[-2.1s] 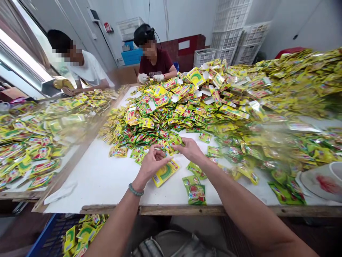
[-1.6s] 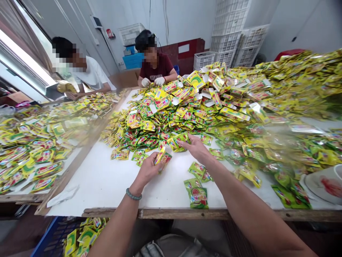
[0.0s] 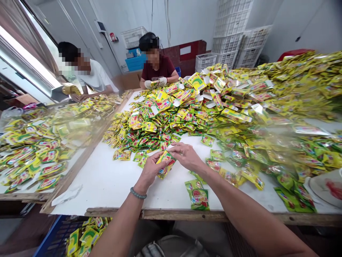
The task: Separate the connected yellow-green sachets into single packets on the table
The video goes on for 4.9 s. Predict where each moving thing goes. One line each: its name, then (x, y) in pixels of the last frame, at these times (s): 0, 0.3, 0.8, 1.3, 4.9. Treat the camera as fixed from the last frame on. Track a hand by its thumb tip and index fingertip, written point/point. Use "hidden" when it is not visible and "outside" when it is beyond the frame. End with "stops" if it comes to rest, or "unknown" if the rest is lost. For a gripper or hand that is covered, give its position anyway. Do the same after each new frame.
left hand: (171, 160)/(169, 153) (169, 156)/(166, 150) (166, 155)/(161, 145) (168, 157)/(161, 149) (152, 148)/(151, 142)
right hand: (171, 152)/(165, 154) (166, 154)/(165, 149) (167, 152)/(165, 155) (169, 154)/(166, 143) (171, 96)/(177, 99)

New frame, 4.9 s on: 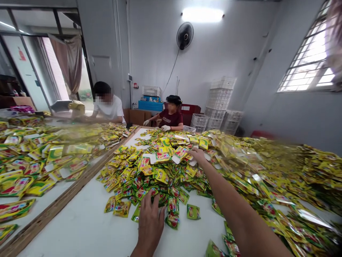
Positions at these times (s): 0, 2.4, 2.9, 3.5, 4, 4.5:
yellow-green carton: (181, 153) (166, 211) (169, 209) (166, 219) (170, 229) (168, 224)
left hand: (161, 205)/(160, 195) (159, 208)/(161, 201) (173, 223)/(164, 208) (172, 219)/(166, 213) (179, 226)/(176, 216) (176, 222)/(171, 204)

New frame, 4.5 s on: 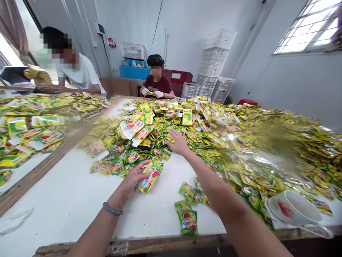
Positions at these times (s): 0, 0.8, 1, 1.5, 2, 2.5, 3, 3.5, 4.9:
yellow-green carton: (151, 176) (149, 179) (149, 182) (146, 182) (147, 180) (147, 177) (146, 178) (149, 179) hidden
yellow sachet: (170, 137) (160, 164) (160, 166) (158, 164) hidden hidden hidden hidden hidden
left hand: (153, 172)/(152, 162) (153, 170)/(152, 165) (155, 173)/(154, 167) (153, 174)/(152, 167) (154, 173)/(152, 164) (152, 169)/(149, 161) (152, 170)/(149, 163) (153, 169)/(145, 163) (105, 208)/(105, 197)
right hand: (166, 143)/(166, 133) (160, 161)/(164, 164) (160, 163)/(163, 167) (156, 166)/(159, 165) (153, 165)/(154, 172) (149, 169)/(149, 171) (154, 168)/(151, 165) (152, 166)/(150, 166) (162, 166)/(161, 154)

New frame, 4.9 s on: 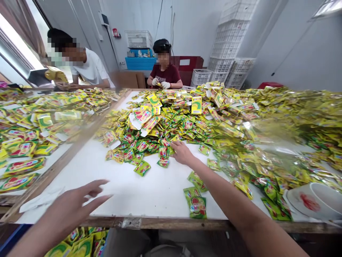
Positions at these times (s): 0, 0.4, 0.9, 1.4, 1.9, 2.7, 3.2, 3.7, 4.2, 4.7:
yellow sachet: hidden (176, 151) (184, 152) (184, 153) (176, 156) (183, 149) (176, 155) (180, 150) (178, 156) (171, 152)
yellow-green carton: hidden hidden hidden (144, 115) (144, 115) (144, 117) (166, 158) (171, 164) (173, 170) (169, 168)
green sachet: hidden hidden (174, 163) (169, 152) (169, 149) (159, 170) hidden hidden hidden hidden
left hand: (119, 189)/(119, 181) (175, 162)/(174, 158) (173, 165)/(176, 165) (176, 156)/(168, 154) (176, 156)/(169, 152) (147, 133)/(152, 127) (161, 151)/(159, 143) (174, 159)/(170, 156) (176, 163)/(172, 160) (175, 162)/(172, 156)
right hand: (170, 155)/(169, 144) (177, 151)/(173, 144) (183, 154)/(181, 147) (180, 150)/(181, 152) (175, 154)/(175, 154) (179, 148)/(180, 149) (170, 157)/(168, 153) (176, 150)/(178, 150) (174, 158)/(176, 158) (172, 154)/(170, 151)

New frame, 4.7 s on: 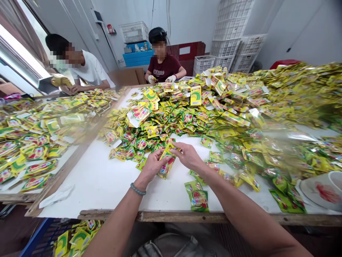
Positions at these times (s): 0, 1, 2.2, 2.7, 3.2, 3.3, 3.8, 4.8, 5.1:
yellow-green carton: (166, 163) (165, 157) (166, 160) (167, 160) (164, 161) (161, 162) (163, 165) (84, 198) (98, 186)
left hand: (173, 157)/(171, 151) (170, 151)/(163, 144) (167, 150)/(167, 151) (165, 149)/(169, 154) (163, 149)/(168, 155) (161, 148)/(167, 156) (168, 156)/(170, 154) (95, 181)/(95, 178) (101, 184)/(97, 174)
right hand: (171, 149)/(169, 146) (172, 148)/(171, 144) (168, 151)/(166, 147) (169, 149)/(165, 149) (172, 151)/(166, 150) (171, 153)/(163, 151) (169, 150)/(166, 151) (166, 142)/(162, 134) (169, 146)/(167, 144)

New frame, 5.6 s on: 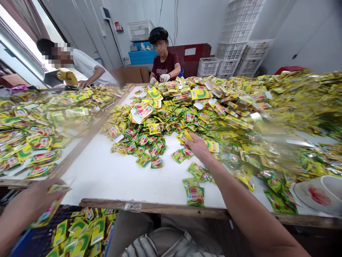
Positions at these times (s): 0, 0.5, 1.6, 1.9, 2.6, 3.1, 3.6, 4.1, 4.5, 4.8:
yellow sachet: (185, 136) (199, 133) (181, 141) (185, 139) (216, 123) (185, 144) (181, 146) (178, 146) hidden hidden
yellow-green carton: (208, 146) (208, 146) (208, 146) (208, 146) (196, 134) (178, 156) (175, 156) stops
right hand: (181, 138)/(181, 138) (194, 133)/(198, 130) (181, 140)/(182, 141) (181, 142)/(185, 142) (211, 121)/(211, 120) (182, 149)/(184, 148) (181, 144)/(180, 143) (178, 143)/(181, 144) (178, 146)/(177, 147) (178, 144)/(174, 140)

